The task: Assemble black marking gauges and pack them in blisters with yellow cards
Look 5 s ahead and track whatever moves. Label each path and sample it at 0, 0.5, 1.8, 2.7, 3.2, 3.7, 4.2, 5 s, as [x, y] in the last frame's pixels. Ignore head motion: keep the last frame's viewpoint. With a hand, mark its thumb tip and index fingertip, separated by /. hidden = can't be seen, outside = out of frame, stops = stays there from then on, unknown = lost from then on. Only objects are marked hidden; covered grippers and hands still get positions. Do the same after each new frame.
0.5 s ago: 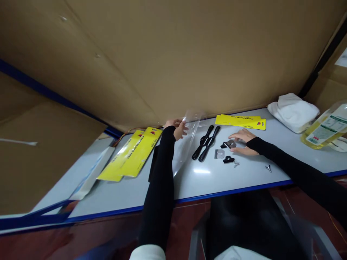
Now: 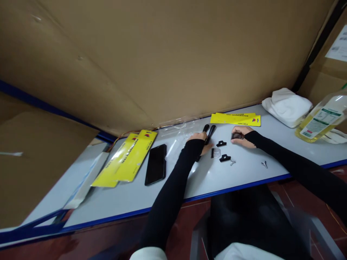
black two-handled gauge body: hidden hidden [227, 140] [218, 137] [217, 136] [207, 127] [201, 126] [217, 135]
slotted metal blade: [237, 136] [236, 137] [230, 137] [224, 140] [224, 140] [208, 126] [203, 125] hidden
small black clamp plate: [221, 144] [221, 144] [221, 144] [221, 144] [221, 144] [221, 144] [221, 141] [221, 135]
right hand: [231, 142]/[234, 138] [230, 134]/[233, 131] [227, 142]/[226, 135] [225, 139]/[227, 140] [225, 139]/[227, 140] [230, 127]/[231, 131] unknown

